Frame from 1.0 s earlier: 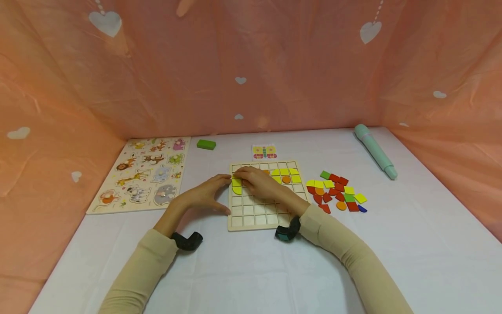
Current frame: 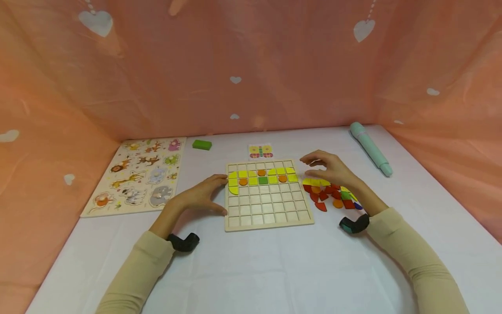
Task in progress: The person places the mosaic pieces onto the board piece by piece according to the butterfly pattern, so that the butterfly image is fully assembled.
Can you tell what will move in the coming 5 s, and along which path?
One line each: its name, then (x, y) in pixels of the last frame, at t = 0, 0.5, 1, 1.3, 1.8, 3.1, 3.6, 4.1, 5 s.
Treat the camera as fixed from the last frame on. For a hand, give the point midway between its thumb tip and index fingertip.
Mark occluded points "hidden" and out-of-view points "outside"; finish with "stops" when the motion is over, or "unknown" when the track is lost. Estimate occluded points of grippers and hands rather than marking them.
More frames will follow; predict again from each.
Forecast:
yellow square tile: (315, 182) (315, 182) (316, 183) (316, 183) (317, 180) (242, 191) stops
yellow square tile: (325, 182) (325, 182) (325, 182) (325, 182) (325, 182) (325, 182) (325, 182) (325, 182) (294, 165)
right hand: (301, 167) (316, 175) (314, 182) (313, 183) (313, 179) (239, 192) (276, 173) (323, 180) (289, 168)

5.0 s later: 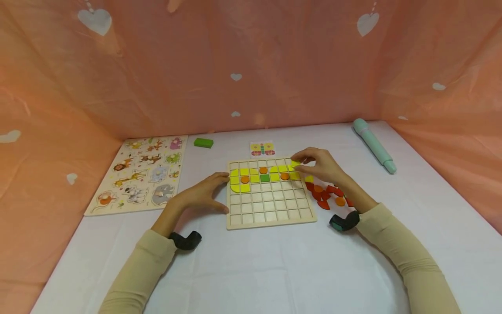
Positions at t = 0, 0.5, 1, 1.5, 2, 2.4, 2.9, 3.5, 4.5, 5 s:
yellow square tile: (296, 163) (256, 183) stops
green square tile: (323, 170) (323, 170) (323, 170) (323, 170) (323, 170) (321, 168) (275, 172) (265, 186) stops
right hand: (290, 165) (251, 184) (248, 188) (262, 178) (317, 168) (314, 167) (270, 174) (260, 186) (263, 188) (290, 162)

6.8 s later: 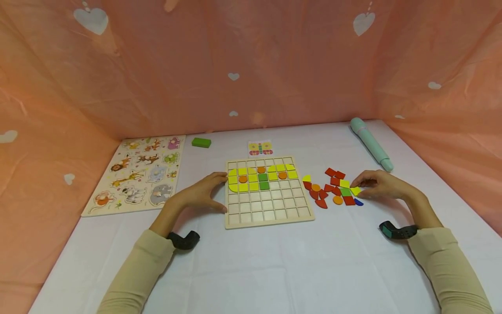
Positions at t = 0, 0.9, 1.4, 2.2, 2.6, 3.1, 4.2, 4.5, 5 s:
yellow square tile: (356, 190) (284, 178) (274, 185) stops
yellow square tile: (344, 183) (344, 183) (344, 183) (344, 183) (344, 183) (345, 183) (287, 182) stops
right hand: (352, 192) (281, 179) (270, 185) (329, 173) (342, 182) (343, 184) (282, 182) (280, 184) (297, 172)

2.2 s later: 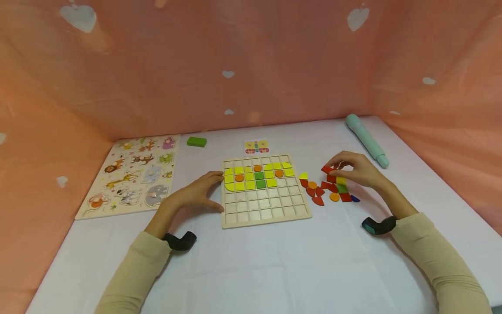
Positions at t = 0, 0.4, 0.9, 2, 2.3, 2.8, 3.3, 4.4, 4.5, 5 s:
yellow square tile: (341, 181) (341, 181) (341, 180) (284, 180) stops
yellow quarter-circle tile: (304, 176) (304, 176) (304, 176) (304, 176) (304, 176) (304, 176) (303, 175) (304, 172) (299, 174) (291, 181)
right hand: (326, 170) (339, 179) (339, 181) (279, 180) (277, 182) (293, 170) (300, 174) (299, 174) (295, 176) (287, 182)

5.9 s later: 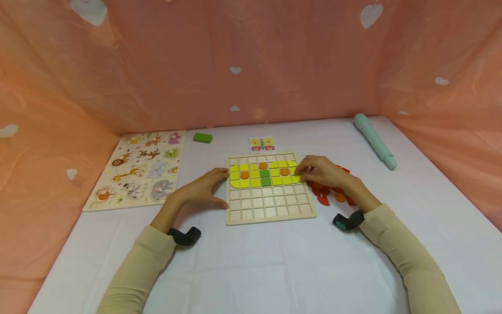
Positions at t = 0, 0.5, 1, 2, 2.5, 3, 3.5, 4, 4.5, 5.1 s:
red quarter-circle tile: (338, 188) (338, 188) (338, 188) (336, 182) (278, 176) (236, 190) (234, 194) stops
right hand: (297, 175) (336, 166) (338, 187) (331, 184) (273, 179) (230, 194) (229, 196) (229, 198) (249, 178) (340, 169)

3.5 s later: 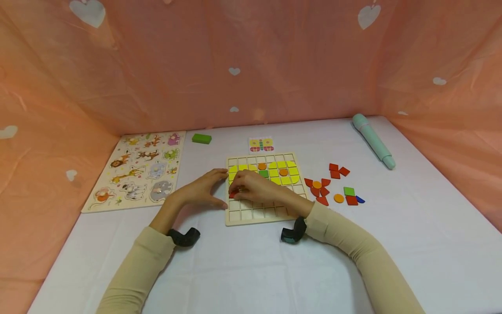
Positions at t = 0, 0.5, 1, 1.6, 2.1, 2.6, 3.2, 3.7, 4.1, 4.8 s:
red square tile: (344, 171) (344, 171) (344, 171) (344, 171) (343, 164) (274, 169) (245, 192) stops
right hand: (228, 197) (228, 198) (249, 178) (338, 169) (337, 166) (269, 171) (238, 193) (239, 194) (285, 165) (330, 169)

